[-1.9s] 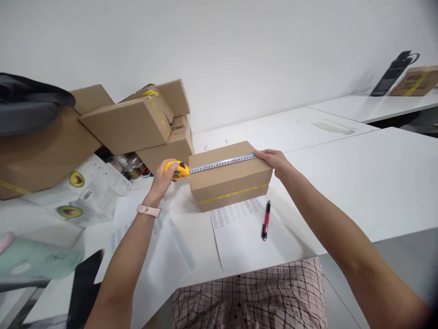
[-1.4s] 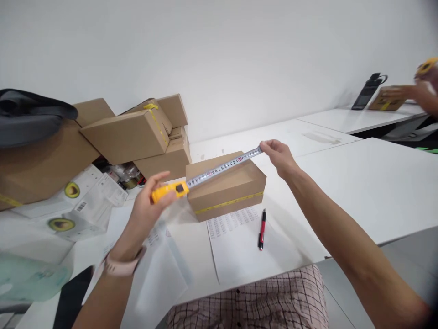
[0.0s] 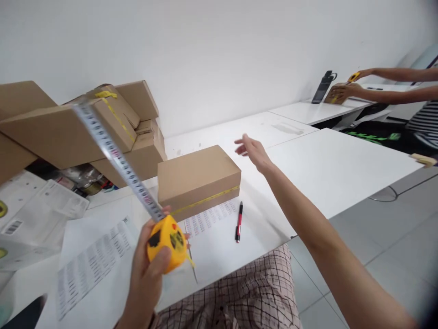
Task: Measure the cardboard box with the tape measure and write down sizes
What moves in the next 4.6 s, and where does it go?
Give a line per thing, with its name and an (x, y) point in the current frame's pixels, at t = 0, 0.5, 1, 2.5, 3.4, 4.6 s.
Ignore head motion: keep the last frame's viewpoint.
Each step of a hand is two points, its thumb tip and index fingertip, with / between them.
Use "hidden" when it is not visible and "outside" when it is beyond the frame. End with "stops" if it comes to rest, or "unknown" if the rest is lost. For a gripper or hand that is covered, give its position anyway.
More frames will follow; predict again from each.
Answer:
yellow tape measure: (168, 244) (143, 211) (197, 224) (211, 239) hidden (164, 188)
cardboard box with yellow tape stripe: (199, 181) (192, 183) (186, 171) (185, 170) (191, 184) (191, 184)
left hand: (173, 236)/(167, 217) (139, 203)/(142, 197) (202, 217)/(196, 205) (215, 236)/(213, 221) unknown
right hand: (239, 133)/(231, 144) (223, 150)/(223, 146) (198, 132)/(201, 144) (185, 133)/(200, 142) (225, 169)/(213, 169) (242, 222)/(237, 217)

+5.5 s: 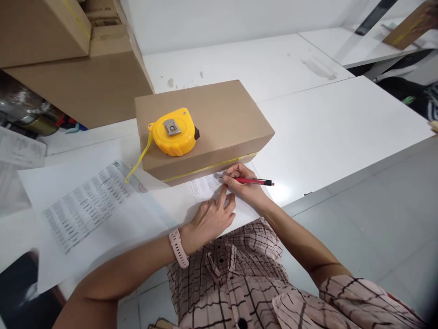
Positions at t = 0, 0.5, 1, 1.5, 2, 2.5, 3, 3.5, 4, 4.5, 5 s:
red and black pen: (250, 181) (253, 179) (251, 180) (252, 179) (252, 178) (253, 178) (254, 178) (256, 177) (255, 177) (268, 180) (253, 175)
left hand: (230, 211)/(232, 196) (231, 212)/(232, 195) (232, 211)/(232, 195) (232, 211)/(231, 196) (231, 211)/(231, 195) (231, 211)/(231, 195) (231, 211)/(231, 195) (231, 211)/(231, 195) (231, 211)/(231, 195) (230, 211)/(230, 196) (195, 157)/(182, 119)
right hand: (223, 176)/(228, 178) (227, 176)/(236, 183) (226, 177)/(233, 184) (227, 176)/(235, 183) (228, 176)/(235, 183) (228, 176)/(237, 182) (229, 175)/(238, 181) (230, 175)/(239, 181) (230, 174)/(238, 181) (264, 173)/(258, 168) (270, 169)/(262, 160)

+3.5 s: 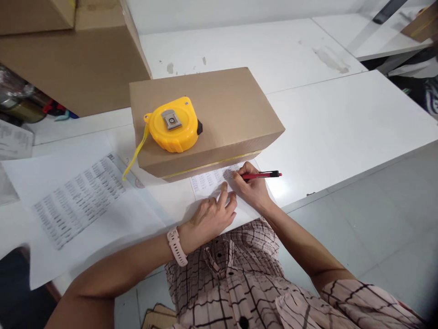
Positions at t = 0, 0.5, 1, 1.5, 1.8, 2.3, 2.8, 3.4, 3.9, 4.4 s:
yellow tape measure: (174, 124) (174, 124) (174, 124) (171, 125) (177, 133) (172, 132) (68, 125) (95, 123) (224, 232) (226, 189)
red and black pen: (259, 175) (258, 176) (272, 180) (263, 176) stops
left hand: (231, 209)/(232, 193) (231, 209)/(232, 193) (230, 209)/(231, 194) (196, 154)/(183, 110) (206, 132)/(177, 96) (173, 103)/(169, 96) (26, 95)/(67, 118) (64, 97)/(92, 110) (247, 298)/(241, 219) (242, 205)/(249, 189)
right hand: (231, 172)/(241, 179) (232, 172)/(240, 179) (267, 171)/(261, 166) (273, 168)/(265, 157) (307, 168)/(299, 166) (312, 84)/(298, 101) (253, 91)/(258, 94) (249, 90)/(264, 108) (222, 35)/(233, 62) (194, 71)/(211, 83)

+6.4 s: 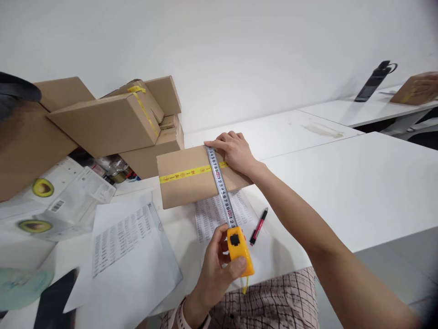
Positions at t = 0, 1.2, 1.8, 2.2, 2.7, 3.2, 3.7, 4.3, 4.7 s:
yellow tape measure: (240, 251) (235, 280) (236, 283) (200, 248) (182, 187) stops
cardboard box with yellow tape stripe: (204, 174) (205, 186) stops
red and black pen: (259, 227) (259, 227) (259, 227) (257, 227) (272, 227) (261, 235) (256, 223) stops
left hand: (245, 257)/(234, 229) (240, 304)/(232, 255) (242, 311)/(221, 238) (208, 278)/(188, 231) (208, 216)/(207, 201) (243, 267)/(242, 242) stops
right hand: (222, 145)/(205, 143) (255, 171)/(234, 168) (237, 240)/(235, 227) (252, 218)/(260, 216) (273, 222)/(265, 220) (254, 229)/(244, 224) (233, 220)/(243, 225) stops

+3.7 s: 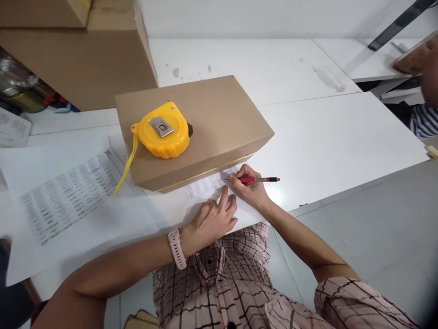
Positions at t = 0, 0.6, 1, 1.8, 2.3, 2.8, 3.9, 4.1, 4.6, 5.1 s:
yellow tape measure: (164, 131) (164, 131) (164, 131) (164, 131) (164, 131) (164, 131) (164, 131) (168, 129) (235, 168) (54, 136)
left hand: (234, 216)/(232, 196) (234, 215)/(232, 196) (234, 216)/(232, 196) (233, 216)/(232, 197) (233, 216)/(232, 196) (233, 216)/(232, 196) (231, 202)/(242, 198) (193, 149)/(173, 102) (321, 207)/(251, 121) (42, 118)/(32, 93)
right hand: (228, 176)/(239, 181) (229, 177)/(239, 184) (230, 177)/(241, 183) (231, 176)/(242, 182) (233, 176)/(243, 182) (235, 175)/(244, 182) (270, 176)/(260, 163) (269, 175)/(263, 164) (311, 161)/(280, 157) (271, 85)/(278, 86)

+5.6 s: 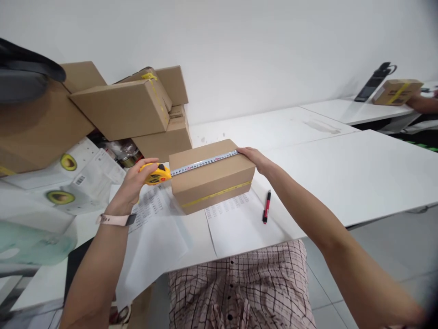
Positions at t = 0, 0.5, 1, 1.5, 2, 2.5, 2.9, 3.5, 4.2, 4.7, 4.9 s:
yellow tape measure: (157, 174) (162, 186) (238, 208) (236, 222) (178, 212) (199, 190) (229, 227) (227, 228) (225, 229) (226, 236) (225, 244)
cardboard box with yellow tape stripe: (212, 175) (212, 175) (212, 175) (212, 175) (214, 172) (218, 161) (217, 159) (217, 158) (217, 158) (216, 159) (215, 169)
left hand: (159, 164)/(158, 161) (167, 184)/(166, 169) (234, 199)/(239, 194) (236, 215)/(236, 201) (187, 212)/(172, 194) (214, 190)/(199, 172) (240, 228)/(233, 209) (234, 231)/(229, 210) (232, 233)/(229, 210) (231, 246)/(226, 216) (231, 251)/(226, 220)
right hand: (238, 149)/(238, 152) (244, 137)/(249, 145) (206, 137)/(211, 144) (218, 123)/(216, 135) (248, 153)/(244, 147) (235, 125)/(232, 132) (238, 131)/(219, 124) (234, 133)/(219, 130) (216, 130)/(219, 134) (218, 123)/(223, 139) (220, 148)/(222, 155)

